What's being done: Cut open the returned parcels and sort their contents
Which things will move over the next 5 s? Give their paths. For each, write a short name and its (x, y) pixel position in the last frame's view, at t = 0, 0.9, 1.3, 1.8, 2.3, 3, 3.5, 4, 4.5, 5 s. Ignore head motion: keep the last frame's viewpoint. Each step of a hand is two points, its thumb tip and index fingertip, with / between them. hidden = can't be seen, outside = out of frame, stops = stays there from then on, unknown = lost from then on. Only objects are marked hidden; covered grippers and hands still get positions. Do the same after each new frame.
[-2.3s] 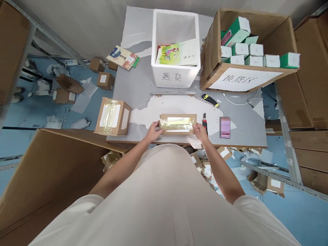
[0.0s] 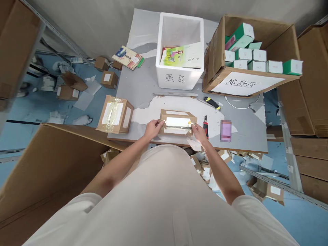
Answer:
small taped cardboard parcel: (178, 123) (176, 120) (177, 118) (176, 118) (176, 119) (177, 120) (176, 117) stops
red and black utility knife: (206, 127) (205, 125) (187, 117) (179, 118) (176, 117) (198, 120) (224, 119) (186, 115) (166, 114) (166, 115)
left hand: (162, 123)/(162, 125) (169, 135)/(172, 126) (169, 133)/(173, 124) (168, 134)/(173, 124) (168, 135)/(173, 124) (167, 130)/(173, 124) stops
right hand: (192, 125)/(191, 131) (203, 133)/(209, 128) (196, 124)/(191, 114) (193, 121)/(181, 117) (193, 120)/(179, 117) (213, 124)/(197, 120) (234, 127)/(223, 122) (200, 118)/(185, 117) (181, 118)/(167, 114) (183, 119)/(172, 115)

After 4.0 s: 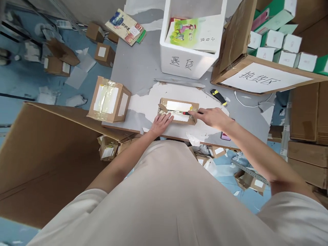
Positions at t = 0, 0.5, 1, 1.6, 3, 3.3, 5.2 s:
small taped cardboard parcel: (178, 111) (179, 109) (179, 110) (179, 111) (180, 111) (180, 111) (176, 105)
red and black utility knife: (192, 113) (174, 111) (177, 112) (186, 113) (205, 126) (205, 128) (191, 127)
left hand: (167, 123)/(173, 117) (168, 121)/(174, 116) (168, 121)/(175, 116) (167, 122)/(174, 117) (181, 123)/(182, 101) (181, 123)/(182, 101) (174, 96)/(173, 81)
right hand: (206, 116)/(189, 112) (184, 114)/(169, 107) (187, 115)/(175, 109) (195, 117)/(183, 111) (208, 132)/(207, 122) (209, 134)/(204, 125) (192, 127)/(188, 125)

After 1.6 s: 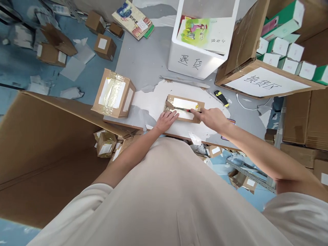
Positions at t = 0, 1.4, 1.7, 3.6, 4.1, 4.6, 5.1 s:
small taped cardboard parcel: (184, 109) (185, 109) (186, 109) (182, 103) (180, 104) stops
red and black utility knife: (193, 111) (210, 125) (210, 127) (196, 126) (207, 110) (207, 121) (206, 120)
left hand: (172, 119)/(179, 115) (186, 122)/(189, 99) (186, 122)/(189, 99) (181, 94)/(181, 80) (172, 102)/(162, 97) (180, 117)/(178, 96) (180, 119)/(177, 98)
right hand: (202, 116)/(190, 110) (213, 132)/(211, 121) (214, 134)/(209, 124) (197, 125)/(192, 124) (207, 109)/(204, 108) (208, 124)/(208, 117) (207, 125)/(207, 117)

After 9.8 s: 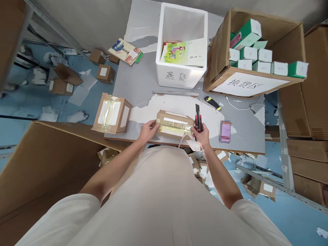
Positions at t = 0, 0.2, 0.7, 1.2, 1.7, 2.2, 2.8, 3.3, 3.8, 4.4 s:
small taped cardboard parcel: (175, 124) (175, 120) (173, 116) (172, 118) (173, 119) (176, 117) (178, 119) (179, 119) (178, 119) (175, 105)
red and black utility knife: (198, 120) (197, 115) (174, 117) (172, 117) (170, 118) (169, 117) (210, 131) (209, 131) (205, 130) (207, 129)
left hand: (160, 126)/(157, 121) (166, 126)/(161, 117) (166, 125)/(170, 125) (165, 126)/(169, 125) (164, 127)/(169, 126) (166, 126)/(170, 125) (166, 126)/(170, 126) (172, 129)/(175, 111) (173, 131)/(176, 109) (175, 117)/(164, 103)
right hand: (190, 128)/(196, 128) (192, 121)/(196, 122) (179, 122)/(169, 114) (179, 121)/(168, 114) (176, 121)/(164, 116) (177, 122)/(167, 113) (219, 135)/(203, 127) (210, 136)/(210, 127) (205, 133)/(202, 124) (207, 130)/(206, 122)

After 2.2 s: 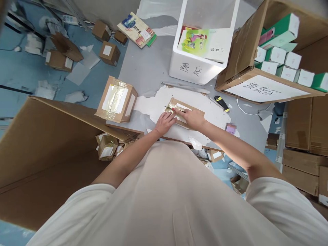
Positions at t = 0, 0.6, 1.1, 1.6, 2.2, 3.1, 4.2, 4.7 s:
small taped cardboard parcel: (184, 113) (187, 116) (188, 116) (186, 116) (186, 101) (181, 108) (177, 117) (176, 118)
red and black utility knife: (178, 113) (219, 133) (216, 133) (213, 131) (216, 130) (194, 131) (201, 132) (199, 135)
left hand: (173, 122)/(177, 121) (173, 122)/(177, 122) (180, 126)/(185, 108) (180, 127)/(187, 106) (184, 114)/(175, 97) (183, 104)/(181, 88) (172, 131)/(175, 108) (173, 130)/(175, 109)
right hand: (186, 119)/(177, 109) (228, 139)/(212, 128) (217, 138)/(218, 129) (212, 135)/(210, 125) (216, 132)/(215, 124) (193, 130)/(192, 129) (202, 135)/(201, 126) (202, 141)/(196, 130)

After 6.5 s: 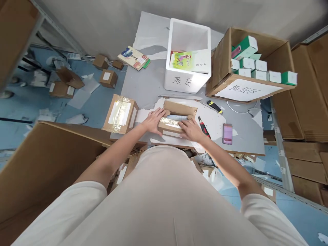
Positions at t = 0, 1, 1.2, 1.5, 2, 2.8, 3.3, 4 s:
small taped cardboard parcel: (177, 119) (177, 125) (177, 126) (176, 125) (175, 128) (178, 119) stops
yellow book in translucent wrap: hidden (176, 125) (176, 125) (176, 125) (176, 125) (165, 83) (178, 56) (183, 64)
left hand: (163, 135)/(166, 112) (163, 120)/(168, 106) (162, 126)/(168, 113) (168, 131)/(174, 122) (163, 137)/(162, 112) (164, 122)/(159, 108) (71, 14)/(119, 23) (154, 70)/(156, 71)
right hand: (182, 130)/(179, 121) (184, 139)/(180, 135) (185, 139)/(180, 135) (184, 139)/(180, 135) (183, 138)/(180, 135) (186, 75)/(191, 71) (200, 48)/(203, 41) (229, 68)/(236, 56)

